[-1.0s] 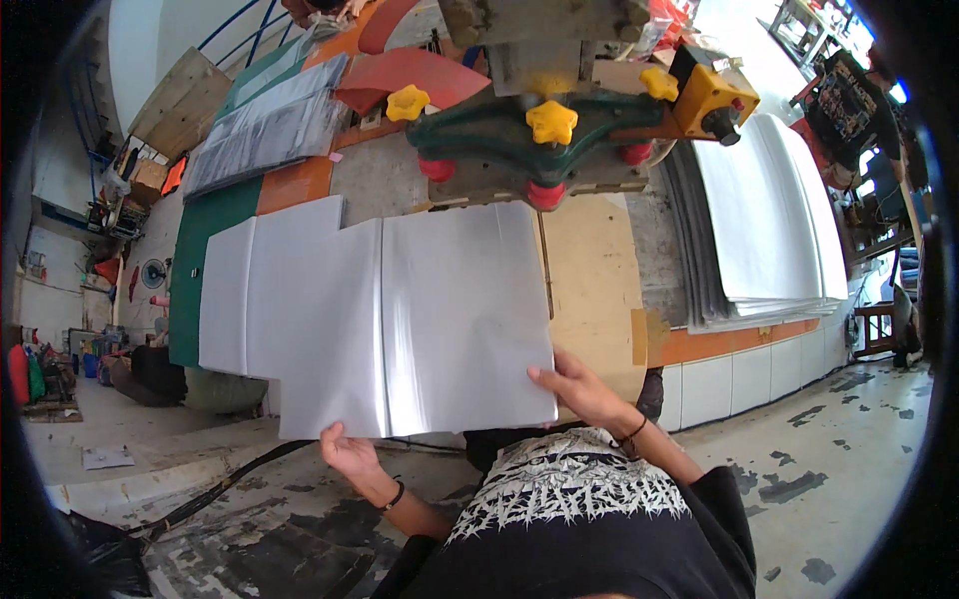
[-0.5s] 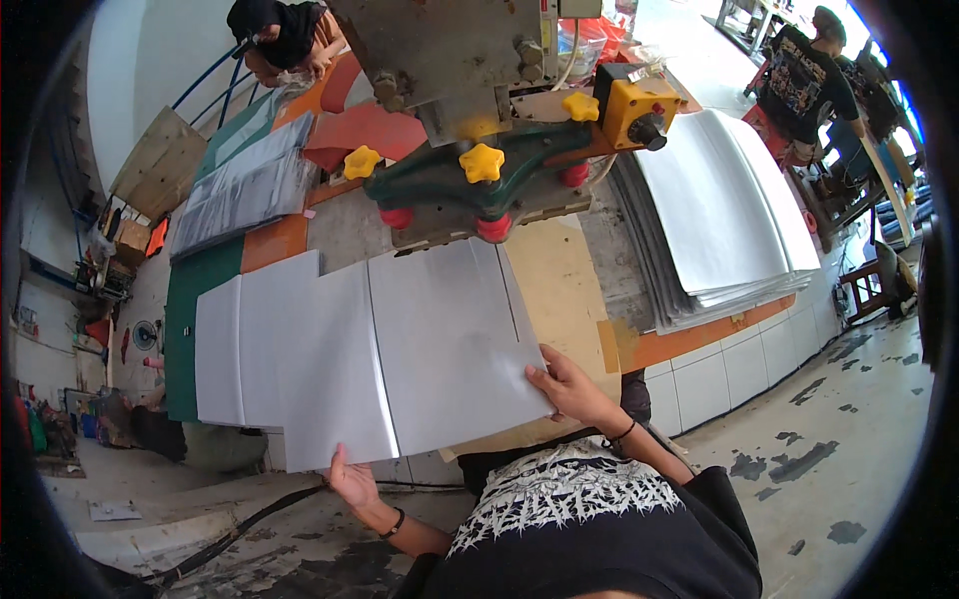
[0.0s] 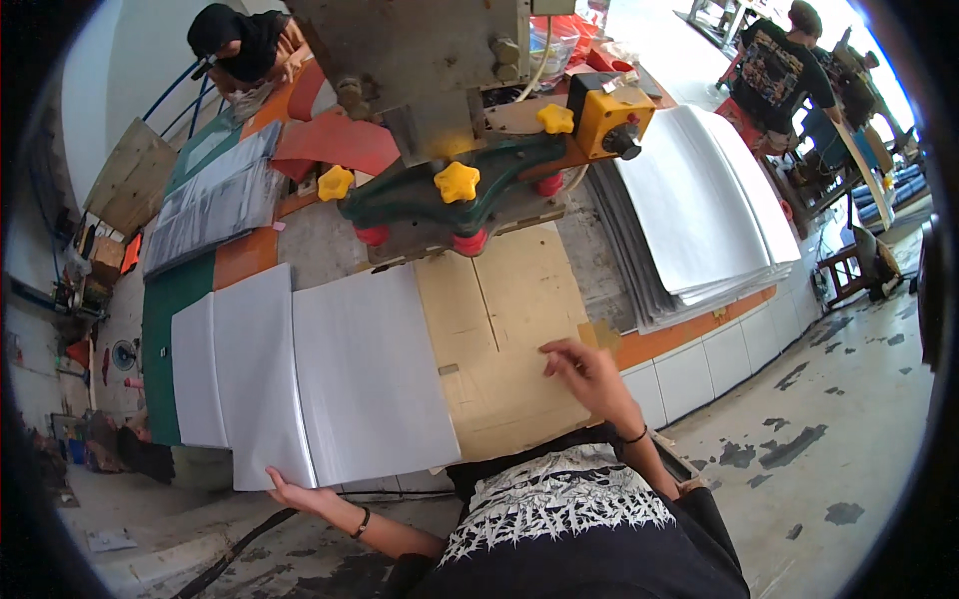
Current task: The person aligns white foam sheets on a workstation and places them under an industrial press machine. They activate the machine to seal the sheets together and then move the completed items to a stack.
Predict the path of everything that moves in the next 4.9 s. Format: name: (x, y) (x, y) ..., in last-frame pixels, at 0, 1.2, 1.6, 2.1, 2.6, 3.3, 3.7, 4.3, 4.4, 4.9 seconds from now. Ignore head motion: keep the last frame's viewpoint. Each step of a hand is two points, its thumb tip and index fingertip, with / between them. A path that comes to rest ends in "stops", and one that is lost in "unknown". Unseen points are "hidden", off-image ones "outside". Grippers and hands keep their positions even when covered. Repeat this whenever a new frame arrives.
white foam sheet with center fold: (298, 386) (301, 377) (312, 375) (309, 381) (292, 361) (302, 333) stops
left hand: (265, 465)/(268, 464) (291, 454)/(289, 451) (318, 445)/(318, 439) (322, 445)/(329, 435) (292, 423)/(289, 407) (304, 393)/(299, 380) (305, 392)/(297, 382) (308, 396)/(298, 388) stops
right hand: (551, 362)/(542, 351) (568, 332)/(563, 327) stops

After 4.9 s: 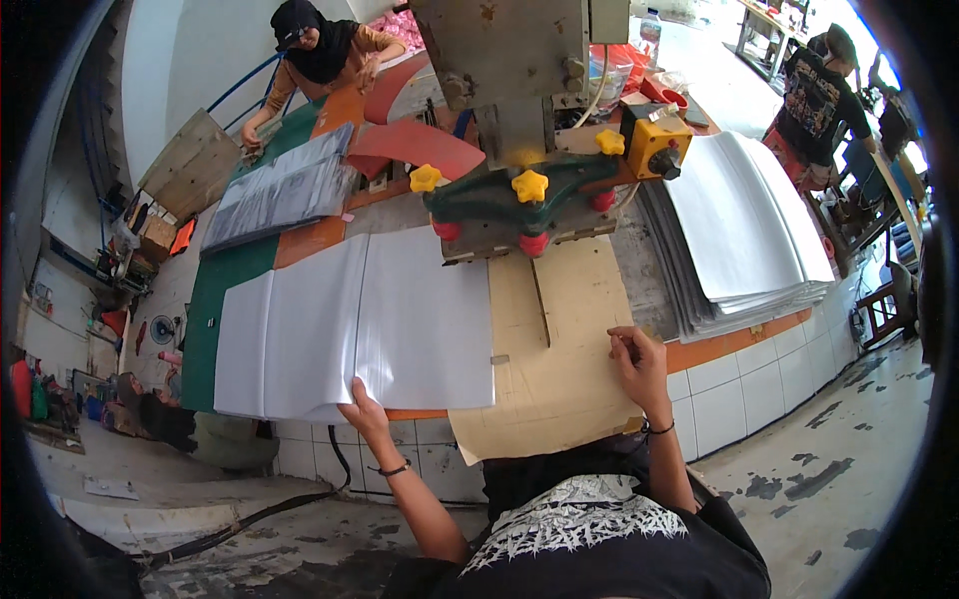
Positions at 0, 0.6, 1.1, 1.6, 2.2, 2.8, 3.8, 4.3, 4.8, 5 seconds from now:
white foam sheet with center fold: (360, 316) (354, 308) (344, 317) (356, 327) (396, 337) (425, 335) (522, 295) (526, 267) stops
left hand: (352, 377)/(350, 372) (351, 370)/(339, 363) (339, 376)/(341, 369) (366, 385)/(366, 374) (416, 406)/(416, 397) (423, 407)/(415, 395) (431, 372)/(413, 360) (425, 340)/(392, 320) (467, 356)/(448, 326) (504, 370)/(496, 339)
right hand: (615, 338)/(613, 335) (615, 338)/(612, 334) (546, 540)/(503, 525) (471, 554)/(454, 530) (571, 373)/(552, 371) (566, 366)/(571, 340) (671, 305)/(672, 289) (656, 285)/(668, 260) stops

